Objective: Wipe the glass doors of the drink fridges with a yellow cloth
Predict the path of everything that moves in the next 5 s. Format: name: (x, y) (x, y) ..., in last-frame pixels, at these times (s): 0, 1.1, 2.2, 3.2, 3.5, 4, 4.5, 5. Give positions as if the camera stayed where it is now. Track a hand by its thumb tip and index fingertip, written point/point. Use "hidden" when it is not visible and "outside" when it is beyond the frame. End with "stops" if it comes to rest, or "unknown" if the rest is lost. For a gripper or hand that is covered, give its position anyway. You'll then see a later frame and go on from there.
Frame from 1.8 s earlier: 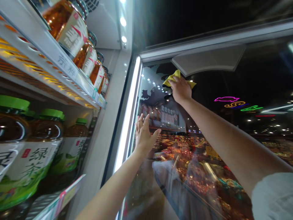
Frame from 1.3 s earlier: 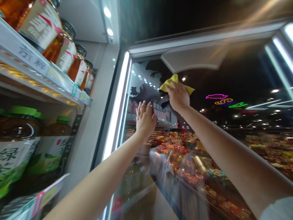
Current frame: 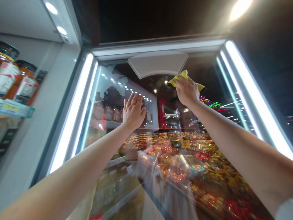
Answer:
yellow cleaning cloth: (185, 82) (203, 80) (228, 84) (252, 120) (235, 100) (225, 96) (212, 93) (198, 95)
left hand: (144, 108)/(144, 96) (172, 105)/(171, 93) (200, 108)/(199, 96) (207, 125)/(208, 108) (196, 129)/(197, 113) (195, 132)/(194, 117) (178, 133)/(173, 116) (161, 137)/(156, 120)
right hand: (176, 88)/(172, 80) (196, 86)/(191, 79) (221, 87)/(214, 76) (246, 123)/(235, 110) (229, 99)/(223, 88) (218, 96)/(211, 89) (202, 96)/(197, 88) (189, 97)/(185, 89)

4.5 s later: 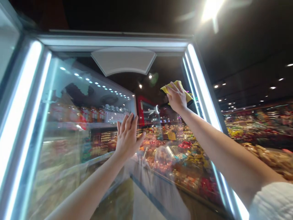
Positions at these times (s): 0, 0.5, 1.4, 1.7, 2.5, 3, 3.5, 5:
yellow cleaning cloth: (176, 92) (164, 94) (141, 105) (122, 102) (119, 110) (85, 116) (67, 119) (55, 123)
left hand: (143, 132)/(139, 116) (126, 137)/(121, 121) (110, 142)/(99, 125) (102, 143)/(90, 126) (78, 159)/(64, 141) (72, 163)/(60, 144) (55, 169)/(41, 153) (43, 178)/(22, 164)
right hand: (168, 95)/(164, 87) (156, 96)/(153, 88) (135, 113)/(127, 108) (113, 107)/(108, 101) (112, 115)/(107, 110) (76, 123)/(67, 119) (57, 126)/(46, 124) (44, 130)/(38, 128)

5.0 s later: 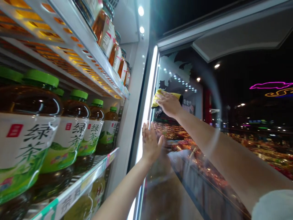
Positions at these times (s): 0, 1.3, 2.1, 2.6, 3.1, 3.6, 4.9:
yellow cleaning cloth: (165, 99) (231, 100) outside outside outside outside outside
left hand: (161, 135)/(153, 122) (192, 112)/(190, 97) (213, 118)/(211, 101) (249, 114)/(251, 93) (277, 117)/(282, 95) outside outside
right hand: (161, 103)/(155, 101) (220, 104)/(210, 96) (286, 94)/(275, 82) outside outside outside outside

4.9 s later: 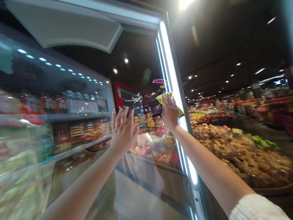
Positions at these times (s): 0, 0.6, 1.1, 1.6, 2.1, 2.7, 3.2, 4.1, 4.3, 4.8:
yellow cleaning cloth: (169, 104) (167, 110) (154, 107) (141, 109) (115, 115) (107, 116) (86, 117) (74, 105) (57, 109) (23, 119)
left hand: (138, 126)/(134, 111) (134, 130)/(130, 114) (119, 137)/(113, 120) (98, 139)/(93, 121) (75, 147)/(66, 130) (66, 153)/(57, 136) (56, 160)/(43, 141) (100, 110)/(88, 96) (85, 121)/(79, 106) (61, 127)/(44, 109)
right hand: (166, 108)/(162, 95) (163, 113)/(155, 106) (148, 113)/(140, 107) (136, 114)/(126, 110) (109, 124)/(97, 119) (100, 124)/(88, 117) (76, 126)/(62, 119) (108, 113)/(100, 105) (110, 118)/(101, 110) (97, 123)/(85, 116)

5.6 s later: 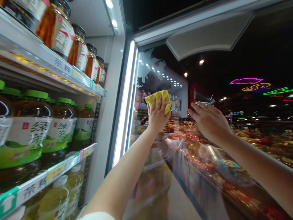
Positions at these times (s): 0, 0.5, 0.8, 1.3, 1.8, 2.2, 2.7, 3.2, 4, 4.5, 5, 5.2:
yellow cleaning cloth: (158, 102) (145, 104) (150, 116) (145, 116) (140, 115) (132, 134) (148, 136) (158, 135) (174, 112) (185, 111) (200, 115) (205, 130)
left hand: (170, 111)/(167, 99) (156, 112)/(153, 101) (160, 127)/(160, 114) (156, 125)/(154, 113) (151, 121)/(148, 111) (140, 141)/(138, 130) (159, 142)/(158, 129) (169, 146)/(169, 132) (191, 123)/(187, 108) (202, 121)/(196, 106) (217, 129)/(216, 112) (220, 147)/(223, 130)
right hand: (196, 117)/(188, 111) (198, 119)/(187, 111) (199, 118)/(188, 111) (183, 121)/(175, 115) (176, 127)/(167, 118) (177, 127)/(168, 119) (180, 127)/(168, 119) (190, 130)/(176, 123) (220, 134)/(206, 128) (238, 144)/(219, 135) (251, 149)/(232, 141) (264, 152)/(243, 144)

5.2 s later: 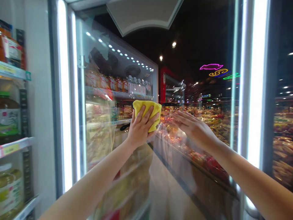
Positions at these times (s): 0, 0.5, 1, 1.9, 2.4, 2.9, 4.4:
yellow cleaning cloth: (146, 114) (161, 115) (176, 119) (201, 111) (212, 126) (218, 140) (172, 131)
left hand: (157, 127)/(160, 112) (169, 128)/(173, 114) (181, 135)/(189, 120) (213, 128)/(217, 111) (225, 140)/(229, 123) (233, 154)/(235, 138) (184, 143)/(182, 127)
right hand: (181, 125)/(171, 121) (198, 126)/(186, 119) (213, 127)/(200, 121) (239, 132)/(226, 129) (264, 144)/(248, 141) (272, 154)/(254, 147) (217, 158)/(214, 144)

